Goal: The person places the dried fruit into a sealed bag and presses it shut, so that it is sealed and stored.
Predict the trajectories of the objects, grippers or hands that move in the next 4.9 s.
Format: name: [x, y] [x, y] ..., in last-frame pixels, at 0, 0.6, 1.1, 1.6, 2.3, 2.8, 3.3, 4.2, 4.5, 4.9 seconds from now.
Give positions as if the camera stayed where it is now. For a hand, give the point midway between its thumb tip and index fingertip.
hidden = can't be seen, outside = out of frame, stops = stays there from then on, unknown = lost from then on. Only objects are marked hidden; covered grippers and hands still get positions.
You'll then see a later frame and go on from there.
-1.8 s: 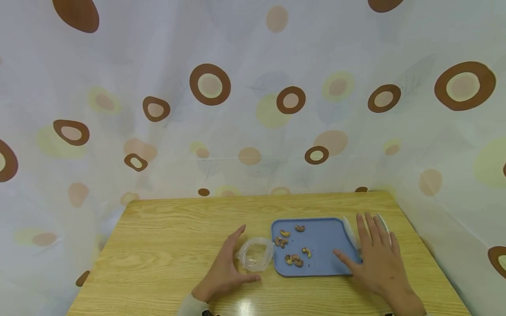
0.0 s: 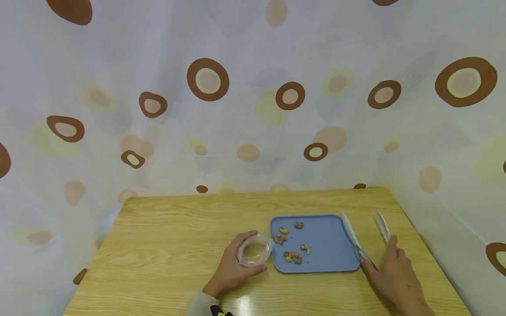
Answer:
metal tongs with white tips: [379, 256] [378, 254] [371, 244] [345, 240] [330, 241] stops
right hand: [378, 242] [379, 245] [373, 236] [351, 238] [335, 239] stops

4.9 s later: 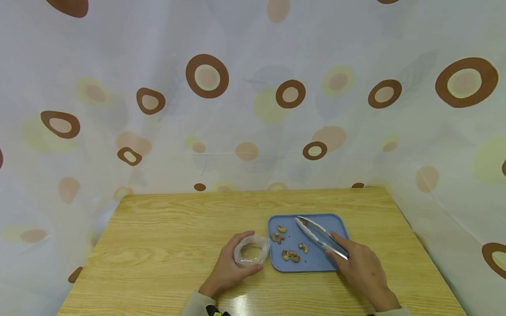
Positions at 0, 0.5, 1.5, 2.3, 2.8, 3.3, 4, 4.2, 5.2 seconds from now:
metal tongs with white tips: [325, 240] [323, 238] [312, 240] [296, 250] [286, 254] [286, 255] [306, 240] [310, 236] [312, 241]
brown cashew: [304, 222] [300, 219] [286, 220] [268, 232] [252, 258] stops
right hand: [332, 240] [330, 238] [320, 238] [305, 248] [297, 254] [298, 255] [314, 239] [316, 236] [318, 240]

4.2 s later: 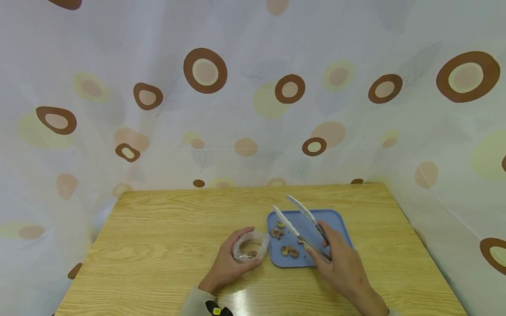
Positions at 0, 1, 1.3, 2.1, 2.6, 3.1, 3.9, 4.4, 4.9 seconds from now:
metal tongs with white tips: [309, 232] [311, 237] [310, 239] [310, 241] [310, 239] [303, 241] [287, 251] [285, 256] [285, 256]
yellow-brown cashew: [281, 225] [281, 225] [282, 225] [284, 224] [282, 221] [270, 221] [254, 235] [251, 241] [249, 251]
right hand: [315, 232] [317, 236] [317, 237] [317, 240] [317, 238] [309, 241] [296, 250] [294, 255] [294, 254]

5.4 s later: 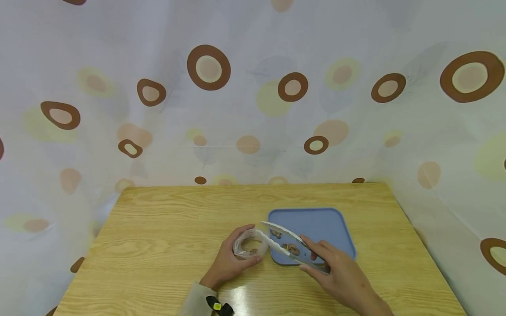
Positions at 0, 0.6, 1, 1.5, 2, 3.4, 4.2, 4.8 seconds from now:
metal tongs with white tips: [296, 248] [307, 247] [312, 249] [317, 251] [322, 255] [326, 256] [327, 252] [323, 246]
cashew with pale patches: [303, 241] [303, 241] [303, 241] [303, 241] [303, 241] [305, 239] [305, 234] [299, 229]
right hand: [302, 247] [313, 245] [319, 249] [324, 252] [328, 255] [332, 257] [334, 253] [330, 246]

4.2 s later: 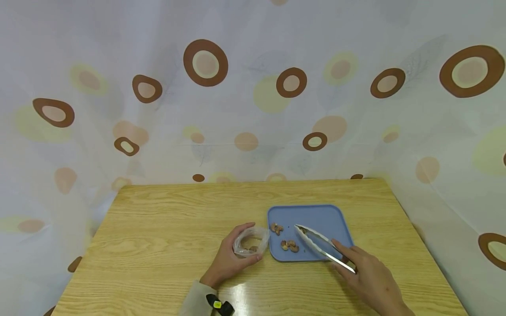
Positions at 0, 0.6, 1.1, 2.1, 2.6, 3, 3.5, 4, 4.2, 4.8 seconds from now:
metal tongs with white tips: [327, 248] [322, 242] [318, 243] [301, 240] [285, 245] [277, 247] [283, 243] [293, 239] [299, 241] [309, 248]
cashew with pale patches: [304, 231] [298, 226] [296, 228] [277, 227] [260, 233] [255, 236] [257, 240] stops
right hand: [333, 249] [329, 242] [326, 241] [308, 239] [294, 245] [287, 247] [290, 242] [299, 239] [304, 239] [316, 246]

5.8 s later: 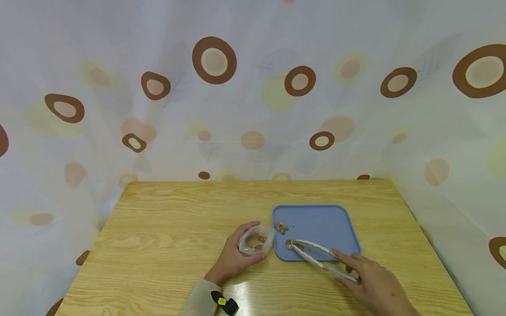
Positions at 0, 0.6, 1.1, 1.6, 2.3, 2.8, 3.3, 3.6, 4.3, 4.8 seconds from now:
metal tongs with white tips: [326, 259] [327, 258] [329, 258] [329, 256] [327, 251] [319, 243] [311, 240] [301, 244] [286, 245] [283, 246]
brown cashew: [300, 248] [300, 248] [300, 248] [302, 247] [297, 240] [289, 230] [280, 225] [272, 230] [257, 234] [251, 245]
right hand: [334, 261] [335, 261] [337, 259] [335, 258] [333, 253] [327, 243] [318, 240] [311, 244] [297, 245] [294, 247]

